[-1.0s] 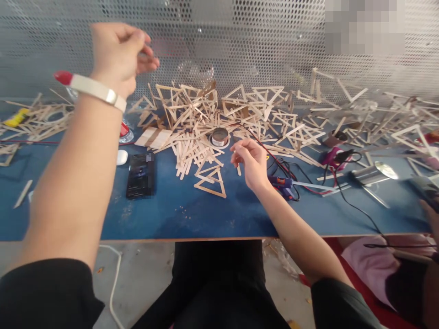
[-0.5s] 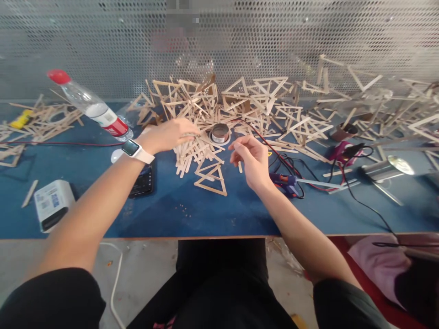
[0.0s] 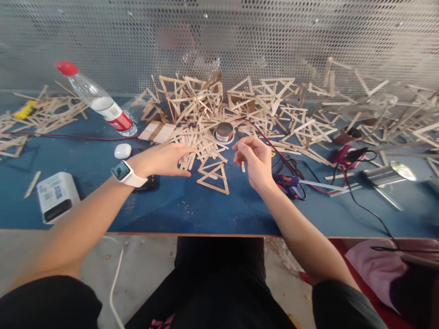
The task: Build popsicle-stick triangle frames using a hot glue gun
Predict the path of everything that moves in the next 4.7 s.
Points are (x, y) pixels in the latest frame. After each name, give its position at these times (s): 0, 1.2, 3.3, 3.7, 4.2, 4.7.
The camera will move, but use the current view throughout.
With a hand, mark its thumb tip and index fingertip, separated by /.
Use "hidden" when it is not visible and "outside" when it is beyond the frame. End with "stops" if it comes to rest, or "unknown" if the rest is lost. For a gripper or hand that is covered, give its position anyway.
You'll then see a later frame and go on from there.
left hand: (190, 174)/(197, 152) (186, 137)/(187, 139) (208, 180)/(221, 183) (205, 160)/(209, 147) (210, 157)/(215, 149) (207, 160)/(221, 155)
right hand: (236, 141)/(239, 147) (233, 144)/(237, 150) (229, 150)/(230, 156) (225, 152)/(227, 153) (220, 158)/(221, 158) (220, 161)/(221, 164)

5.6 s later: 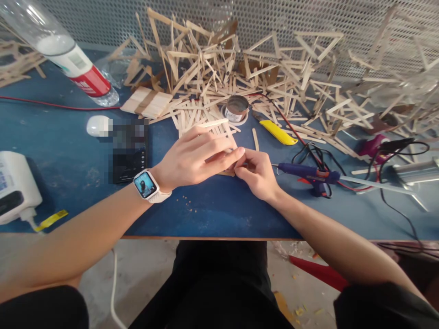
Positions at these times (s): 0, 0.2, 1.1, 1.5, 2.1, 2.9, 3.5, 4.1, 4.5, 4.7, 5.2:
left hand: (229, 161)/(245, 156) (234, 162)/(245, 155) (226, 158)/(246, 150) (230, 165)/(246, 157) (219, 164)/(234, 153) (199, 153)/(210, 155) (209, 165)/(223, 157) (230, 164)/(233, 150) (224, 159)/(229, 152) (218, 157)/(226, 150) (222, 162)/(231, 153)
right hand: (235, 171)/(241, 174) (235, 170)/(239, 172) (232, 172)/(238, 173) (243, 171)/(244, 170) (237, 162)/(238, 162) (238, 154)/(240, 153) (239, 148)/(241, 147) (238, 150)/(240, 148) (241, 152)/(242, 152) (232, 172)/(234, 175) (228, 185)/(224, 189)

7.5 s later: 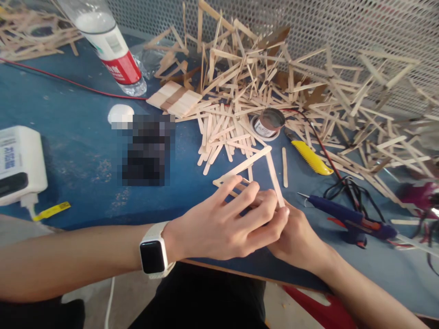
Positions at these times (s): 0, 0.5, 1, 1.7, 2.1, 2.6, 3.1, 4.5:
popsicle-stick triangle frame: (255, 175) (256, 176) (257, 174) (259, 174) (257, 175) (256, 173) (263, 168) (265, 177)
left hand: (261, 228)/(280, 210) (262, 225)/(279, 204) (266, 234)/(282, 201) (263, 223)/(287, 202) (256, 215)/(288, 203) (258, 209)/(286, 195) (257, 197)/(290, 187) (268, 194)/(297, 188)
right hand: (258, 219)/(241, 195) (259, 218)/(245, 205) (271, 216)/(265, 215) (274, 213)/(273, 212) (273, 211)/(273, 210) (279, 205)/(276, 207) (290, 202)/(296, 215) (287, 200)/(295, 209)

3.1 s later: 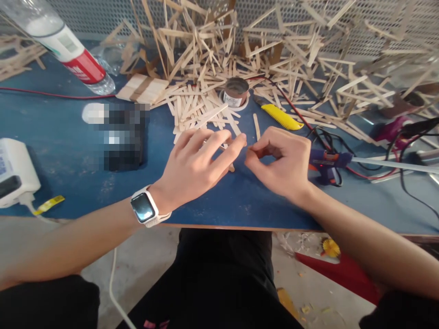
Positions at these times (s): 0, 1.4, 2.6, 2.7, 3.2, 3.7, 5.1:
popsicle-stick triangle frame: (218, 126) (223, 134) (222, 126) (222, 126) (218, 129) (221, 130) (213, 127)
left hand: (221, 156)/(244, 137) (231, 150)/(252, 138) (234, 152)/(256, 136) (233, 151)/(256, 136) (233, 148)/(247, 137) (226, 150)/(255, 141) (216, 118)/(230, 114)
right hand: (251, 153)/(255, 161) (242, 148)/(251, 154) (244, 147)/(259, 154) (243, 147)/(258, 153) (238, 152)/(248, 153) (231, 161)/(232, 163) (229, 126)/(225, 113)

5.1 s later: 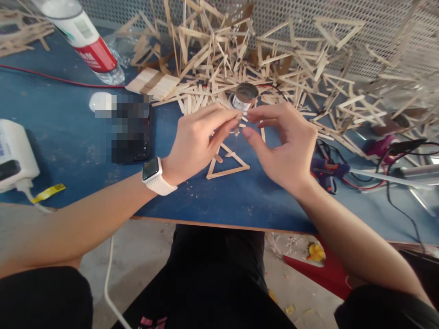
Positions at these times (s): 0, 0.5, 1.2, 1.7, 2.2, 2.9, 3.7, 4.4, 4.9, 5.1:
popsicle-stick triangle frame: (230, 128) (229, 136) (232, 139) (233, 142) (234, 144) (232, 145) (227, 146) (233, 147) stops
left hand: (235, 120)/(247, 117) (239, 125)/(245, 127) (247, 126)/(250, 134) (242, 128)/(242, 131) (241, 124)/(240, 132) (245, 132)/(238, 137) (233, 132)/(236, 140) (239, 135)/(239, 138) (234, 134)/(237, 139) (234, 133)/(236, 138)
right hand: (245, 129)/(244, 117) (240, 131)/(235, 118) (244, 125)/(242, 123) (242, 128)/(238, 128) (240, 127)/(241, 130) (238, 132)/(239, 132) (236, 133)/(236, 132) stops

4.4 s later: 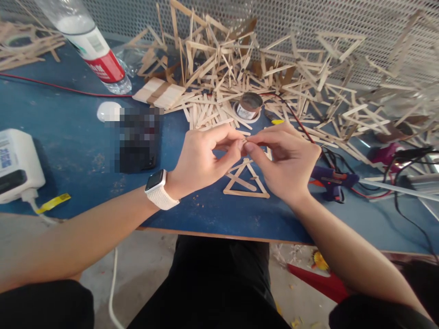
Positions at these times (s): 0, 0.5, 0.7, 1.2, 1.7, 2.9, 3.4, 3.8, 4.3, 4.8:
blue hot glue gun: (333, 180) (333, 180) (333, 180) (333, 180) (333, 180) hidden hidden hidden (296, 174) (294, 175)
right hand: (247, 144)/(245, 145) (247, 145)/(245, 145) (246, 144)/(245, 145) (246, 144)/(244, 145) (322, 214)/(326, 209) unknown

